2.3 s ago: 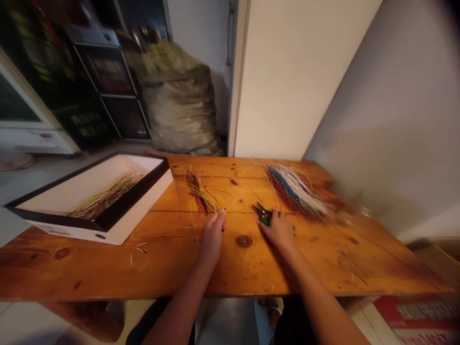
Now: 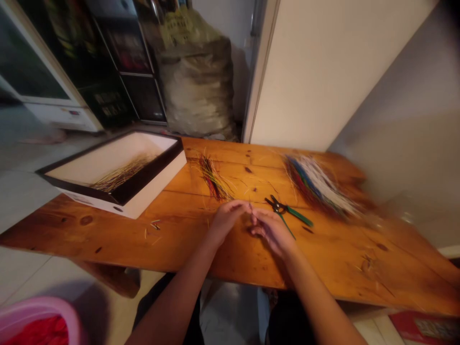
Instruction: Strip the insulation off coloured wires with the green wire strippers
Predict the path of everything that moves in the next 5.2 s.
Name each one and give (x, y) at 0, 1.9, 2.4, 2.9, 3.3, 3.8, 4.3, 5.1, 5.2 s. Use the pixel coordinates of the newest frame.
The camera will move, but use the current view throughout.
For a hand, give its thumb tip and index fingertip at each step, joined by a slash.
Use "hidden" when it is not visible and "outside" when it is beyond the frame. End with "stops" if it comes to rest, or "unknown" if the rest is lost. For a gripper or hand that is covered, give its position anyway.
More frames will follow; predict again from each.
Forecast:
thin brown wire: (250, 206) (270, 229) (266, 230) (260, 222) (250, 212) (244, 207) (230, 209) (240, 211) (242, 210)
left hand: (249, 206)/(253, 209) (260, 217)/(263, 222) (238, 217)/(259, 218) (253, 213)/(255, 217) (253, 216)/(252, 212) (240, 201)/(235, 194) (221, 195)/(214, 189) (236, 199)/(244, 200) (240, 202)/(249, 207)

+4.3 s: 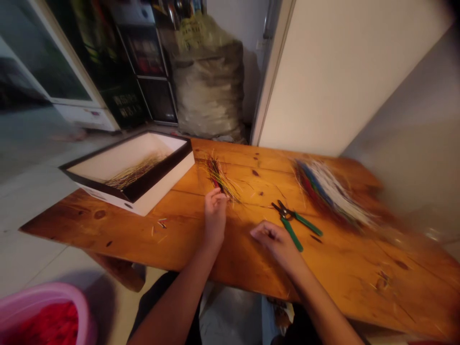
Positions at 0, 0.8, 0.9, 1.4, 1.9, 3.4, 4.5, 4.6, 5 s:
thin brown wire: (236, 211) (246, 214) (248, 212) (266, 220) (265, 217) (263, 219) (261, 214) stops
left hand: (227, 196)/(221, 190) (242, 201)/(250, 203) (246, 205)/(255, 210) (262, 219)/(270, 233) (259, 220)/(262, 232) (261, 221)/(257, 228) (260, 216)/(260, 222) (261, 215)/(261, 222) (263, 218)/(266, 221)
right hand: (253, 229)/(256, 237) (253, 228)/(254, 235) (257, 224)/(255, 229) (272, 214)/(268, 216) (271, 214)/(272, 220) (265, 217)/(266, 221) (276, 209)/(266, 215) (272, 213)/(268, 209) (267, 218)/(267, 213)

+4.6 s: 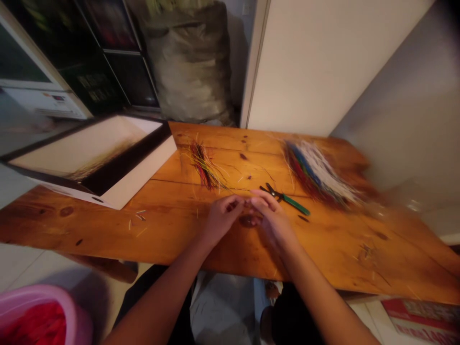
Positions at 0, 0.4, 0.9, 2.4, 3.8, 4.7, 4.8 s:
green wire strippers: (280, 196) (280, 196) (280, 196) (276, 200) (254, 214) stops
thin brown wire: (247, 200) (249, 201) (250, 202) (236, 195) (241, 194) stops
left hand: (245, 202)/(246, 209) (247, 205)/(251, 208) (247, 205)/(250, 206) (234, 198)/(234, 198) stops
right hand: (255, 199)/(252, 195) (250, 205)/(251, 200) (252, 203)/(251, 203) (277, 197)/(287, 190) (253, 227)/(247, 225) (250, 228)/(244, 225) (249, 229)/(244, 226)

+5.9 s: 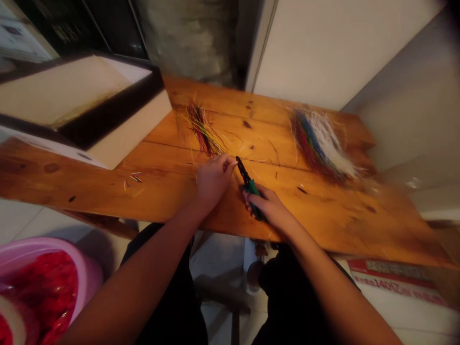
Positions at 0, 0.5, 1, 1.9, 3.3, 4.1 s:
green wire strippers: (249, 185) (252, 182) (321, 166) (238, 184) (247, 175) (229, 245)
thin brown wire: (237, 162) (237, 158) (200, 164) (213, 162) (215, 164) hidden
left hand: (236, 162)/(233, 166) (235, 159)/(231, 171) (199, 145)/(199, 153) (211, 147)/(212, 155) (216, 152)/(210, 155) (172, 189)/(141, 228)
right hand: (245, 195)/(244, 196) (248, 192)/(247, 193) (303, 165)/(299, 171) (233, 193)/(229, 192) (242, 182)/(245, 186) (217, 267)/(221, 251)

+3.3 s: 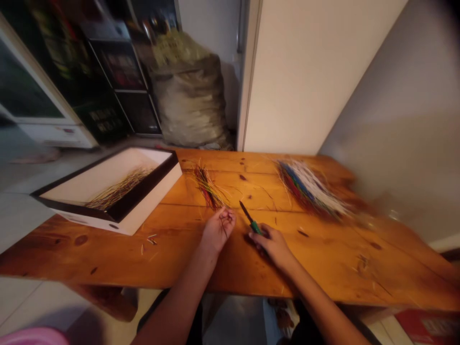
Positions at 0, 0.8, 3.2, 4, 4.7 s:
green wire strippers: (254, 225) (247, 302) (264, 236) (259, 245) (259, 248)
thin brown wire: (225, 218) hidden (238, 224) (250, 218) (250, 221)
left hand: (225, 207)/(221, 212) (198, 250)/(180, 287) (240, 226)/(239, 233) (249, 221)/(253, 217) (250, 225)/(249, 219)
right hand: (250, 233)/(254, 236) (240, 328)/(240, 312) (259, 242)/(261, 247) (251, 253)/(254, 261) (254, 258)/(256, 265)

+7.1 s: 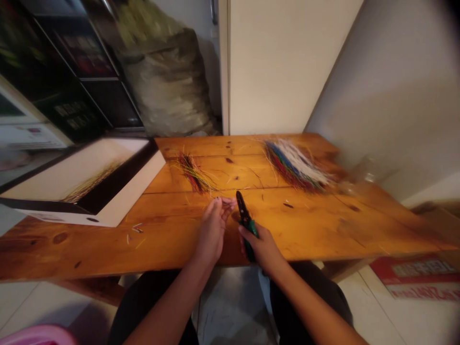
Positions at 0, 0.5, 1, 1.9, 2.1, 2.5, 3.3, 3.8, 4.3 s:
green wire strippers: (246, 220) (246, 220) (245, 220) (245, 220) (246, 220) (246, 220) (243, 220) (224, 212) (223, 213)
thin brown wire: (227, 200) (228, 200) (226, 198) (229, 198) (229, 198) (229, 197) (225, 196) (211, 190) (211, 193)
left hand: (222, 198)/(229, 203) (223, 198)/(229, 203) (221, 197)/(227, 202) (225, 200)/(230, 196) (224, 199)/(229, 196) (224, 199)/(229, 195) (221, 198)/(227, 195) (207, 192)/(212, 188) (208, 195)/(212, 190)
right hand: (239, 226)/(243, 237) (238, 226)/(242, 237) (239, 227)/(241, 236) (240, 228)/(234, 224) (240, 229)/(235, 223) (241, 229)/(244, 238) (238, 229)/(239, 234) (219, 222)/(220, 229) (216, 223)/(218, 229)

